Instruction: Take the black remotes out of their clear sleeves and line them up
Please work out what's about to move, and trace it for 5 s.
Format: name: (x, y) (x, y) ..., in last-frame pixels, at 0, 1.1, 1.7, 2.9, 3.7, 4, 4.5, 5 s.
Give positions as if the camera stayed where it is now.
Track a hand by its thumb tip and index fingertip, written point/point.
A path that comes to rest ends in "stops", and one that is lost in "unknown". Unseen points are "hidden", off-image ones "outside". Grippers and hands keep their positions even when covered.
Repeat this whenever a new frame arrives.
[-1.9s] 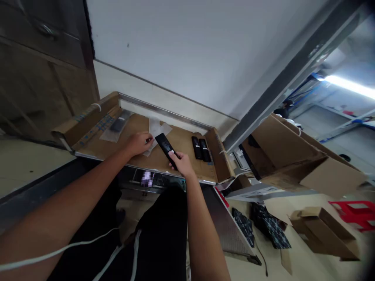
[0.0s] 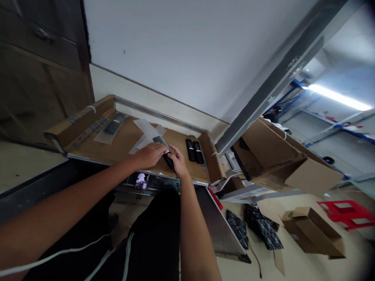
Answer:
black remote with white label: (165, 151) (170, 151) (168, 143) (168, 140) stops
clear plastic sleeve: (150, 132) (170, 140) (168, 143) stops
left hand: (164, 153)/(165, 156) (165, 149)/(168, 148) (167, 157)/(169, 157) (126, 143)/(125, 145) stops
right hand: (169, 154)/(168, 146) (169, 156)/(174, 153) (172, 155)/(171, 154) (146, 187)/(149, 182) (146, 188)/(148, 180) (142, 193)/(143, 181) (146, 189)/(147, 179) (143, 191)/(144, 181)

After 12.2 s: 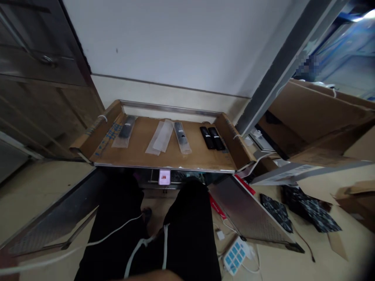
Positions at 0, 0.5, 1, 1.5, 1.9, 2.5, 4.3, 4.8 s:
right hand: (114, 280)/(111, 257) (116, 221)/(112, 218) (180, 253)/(171, 247) (201, 197)/(191, 197) (185, 187)/(183, 182) (166, 190)/(165, 179) (167, 176)/(169, 173) unknown

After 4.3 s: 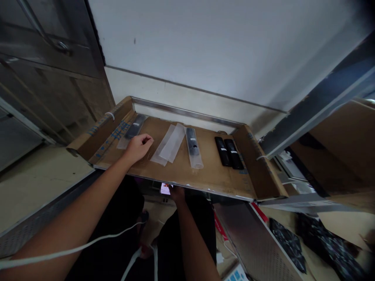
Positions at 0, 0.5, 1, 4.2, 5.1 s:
left hand: (153, 140)/(153, 142) (153, 140)/(153, 142) (153, 140)/(153, 143) (168, 142)/(163, 136) (162, 141)/(164, 136)

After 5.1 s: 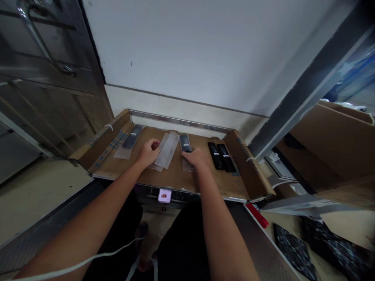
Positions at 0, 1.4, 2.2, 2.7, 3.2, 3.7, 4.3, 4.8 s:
black remote with white label: hidden (171, 136) (174, 143) (176, 145) (177, 142) stops
clear plastic sleeve: hidden (173, 141) (164, 131) (138, 137) (112, 144) (137, 151) (136, 142) (136, 142)
left hand: (158, 149)/(159, 144) (159, 116)/(158, 134) (165, 109)/(154, 118) unknown

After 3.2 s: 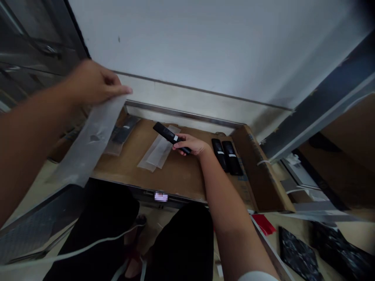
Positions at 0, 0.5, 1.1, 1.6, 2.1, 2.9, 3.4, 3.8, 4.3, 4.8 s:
black remote with white label: (172, 138) (172, 137) (172, 136) (175, 136) (177, 137) (178, 139) stops
clear plastic sleeve: (94, 139) (124, 148) (119, 137) stops
left hand: (130, 97)/(119, 101) (141, 137)/(141, 131) (128, 165)/(130, 164) (143, 140)/(146, 134) (142, 143)/(148, 137) (142, 144)/(151, 140) (143, 143)/(150, 140) (145, 140)/(151, 139) stops
right hand: (173, 147)/(170, 141) (173, 145)/(172, 141) (173, 142)/(173, 139) (173, 140)/(176, 139) (173, 138)/(176, 139) (171, 135)/(175, 138) (170, 135)/(175, 138) (173, 132)/(177, 139) stops

